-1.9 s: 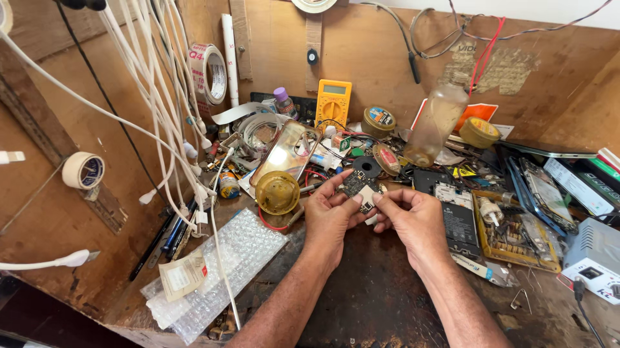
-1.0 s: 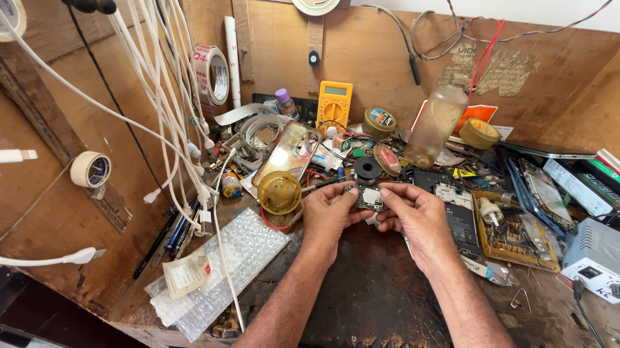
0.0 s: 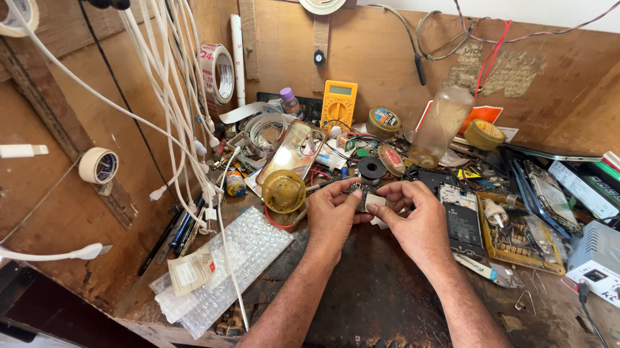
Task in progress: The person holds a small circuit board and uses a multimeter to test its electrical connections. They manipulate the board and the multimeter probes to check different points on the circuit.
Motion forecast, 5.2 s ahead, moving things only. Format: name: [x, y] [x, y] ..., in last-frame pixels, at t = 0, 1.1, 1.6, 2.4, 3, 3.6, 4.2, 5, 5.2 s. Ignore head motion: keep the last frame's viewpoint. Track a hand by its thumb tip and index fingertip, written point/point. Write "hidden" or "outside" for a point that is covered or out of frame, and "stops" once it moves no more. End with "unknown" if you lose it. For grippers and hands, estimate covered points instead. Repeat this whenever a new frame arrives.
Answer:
small black circuit board: [366, 198] [366, 196] [367, 197] [346, 181] [348, 185] [350, 186] [359, 193] [369, 199] [370, 200]
small silver metal shield plate: [375, 201] [375, 198] [376, 200] [379, 218] [377, 216] [373, 216] [376, 197] [377, 203] [378, 204]
left hand: [359, 191]/[362, 179] [359, 191]/[360, 179] [362, 192]/[363, 179] [340, 182]/[339, 171] [342, 185]/[341, 174] [344, 185]/[343, 174] [355, 189]/[355, 177] [364, 195]/[365, 179] [366, 195]/[367, 180]
right hand: [374, 208]/[381, 194] [387, 198]/[386, 186] [384, 195]/[389, 186] [390, 210]/[389, 202] [375, 221]/[392, 213] [373, 228]/[387, 218] [389, 197]/[388, 190] [387, 197]/[387, 195] [388, 196]/[388, 195]

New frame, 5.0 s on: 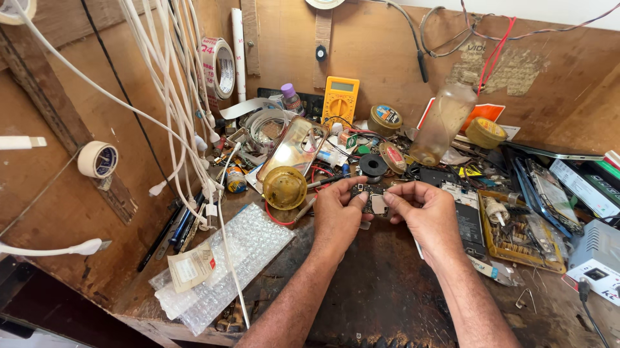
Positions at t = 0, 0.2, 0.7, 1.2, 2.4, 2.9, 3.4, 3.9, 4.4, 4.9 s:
small silver metal shield plate: [378, 203] [379, 204] [380, 203] [396, 181] [396, 180] [397, 185] [397, 188] [393, 190] [384, 190] [383, 193]
right hand: [388, 197]/[388, 195] [389, 196]/[389, 195] [390, 195]/[391, 194] [409, 185]/[404, 176] [406, 187]/[403, 170] [405, 186]/[402, 184] [401, 187]/[398, 179] [400, 189]/[399, 186] [395, 191]/[394, 190] [393, 192]/[394, 194]

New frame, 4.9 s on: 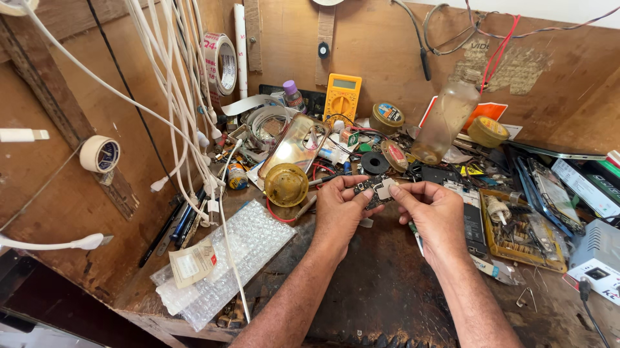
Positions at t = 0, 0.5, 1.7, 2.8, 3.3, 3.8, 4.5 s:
small black circuit board: [375, 190] [370, 193] [352, 178] [353, 189] [359, 192] [369, 195] [386, 179]
small silver metal shield plate: [385, 189] [402, 183] hidden [370, 214] [387, 196] [378, 196] [408, 177]
left hand: [370, 191]/[367, 181] [363, 191]/[364, 175] [345, 168]/[339, 155] [340, 177]/[341, 169] [351, 189]/[344, 181] [362, 190]/[369, 180] [364, 200]/[389, 187]
right hand: [395, 189]/[396, 191] [405, 185]/[406, 182] [359, 224]/[361, 211] [365, 226]/[379, 201] [395, 193]/[394, 185] [390, 192]/[388, 188] [421, 179]/[417, 178]

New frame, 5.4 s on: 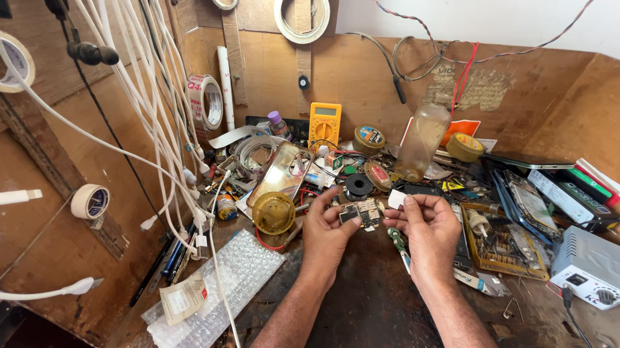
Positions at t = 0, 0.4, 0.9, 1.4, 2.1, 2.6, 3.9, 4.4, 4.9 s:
small black circuit board: [359, 213] [343, 217] [354, 217] [360, 219] [362, 221] [362, 223] [357, 221] stops
small silver metal shield plate: [396, 199] [391, 208] [378, 207] [367, 216] [366, 216] [367, 218] [363, 221] stops
left hand: [358, 221]/[339, 189] [343, 203]/[343, 195] [354, 218]/[351, 204] [353, 219]/[356, 197] [357, 220]/[360, 198] [358, 221]/[363, 201] [351, 224]/[360, 202] [353, 224]/[359, 204] [358, 219]/[355, 206]
right hand: [410, 199]/[409, 199] [400, 204]/[398, 200] [388, 206]/[386, 201] [376, 211]/[375, 209] [374, 211]/[375, 211] [374, 213]/[375, 212] [372, 213]/[373, 216] [370, 214]/[372, 217] [369, 213]/[377, 212]

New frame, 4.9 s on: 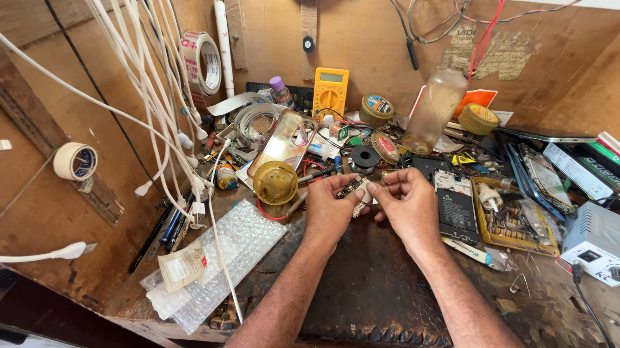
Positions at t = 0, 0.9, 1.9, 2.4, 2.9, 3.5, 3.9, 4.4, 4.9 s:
small black circuit board: [356, 194] [359, 196] [358, 197] [369, 173] [368, 174] [361, 179] [361, 180] [361, 177] [360, 175]
small silver metal shield plate: [364, 192] [365, 192] [362, 200] [374, 174] hidden hidden hidden hidden hidden
left hand: [362, 190]/[359, 177] [361, 189]/[359, 176] [361, 188]/[363, 185] [374, 180]/[361, 148] [349, 165]/[357, 151] [349, 170]/[358, 159] [348, 170]/[359, 165] [344, 166]/[356, 163] [341, 165]/[353, 161]
right hand: [373, 184]/[381, 183] [378, 184]/[370, 184] [373, 194]/[369, 191] [396, 176]/[390, 171] [367, 185]/[371, 165] [365, 187]/[366, 180] [366, 186]/[364, 180] [373, 184]/[375, 177] [376, 182]/[378, 174]

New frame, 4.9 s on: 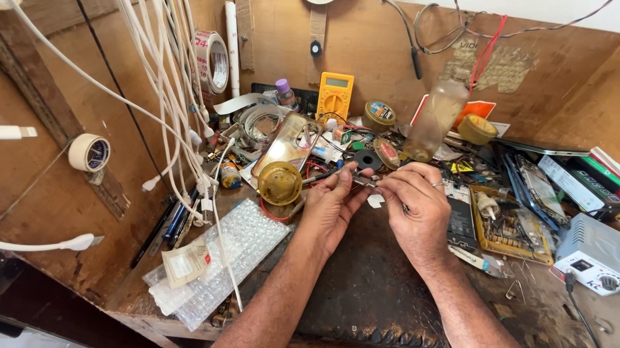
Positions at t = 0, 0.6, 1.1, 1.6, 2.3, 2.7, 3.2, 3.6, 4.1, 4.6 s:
small black circuit board: [364, 180] [362, 174] [360, 174] [367, 180] [364, 188] [366, 188] [365, 190] [366, 191] [369, 176] [362, 204]
small silver metal shield plate: hidden hidden hidden [376, 182] [372, 194] [373, 193] [372, 195] [374, 195] hidden hidden
left hand: [345, 170]/[357, 166] [363, 179]/[359, 157] [363, 178]/[355, 156] [367, 187]/[356, 155] [367, 188]/[363, 176] [366, 188]/[364, 177] [365, 189]/[364, 180] [367, 190]/[363, 182] [348, 176]/[343, 167] [344, 167]/[332, 162]

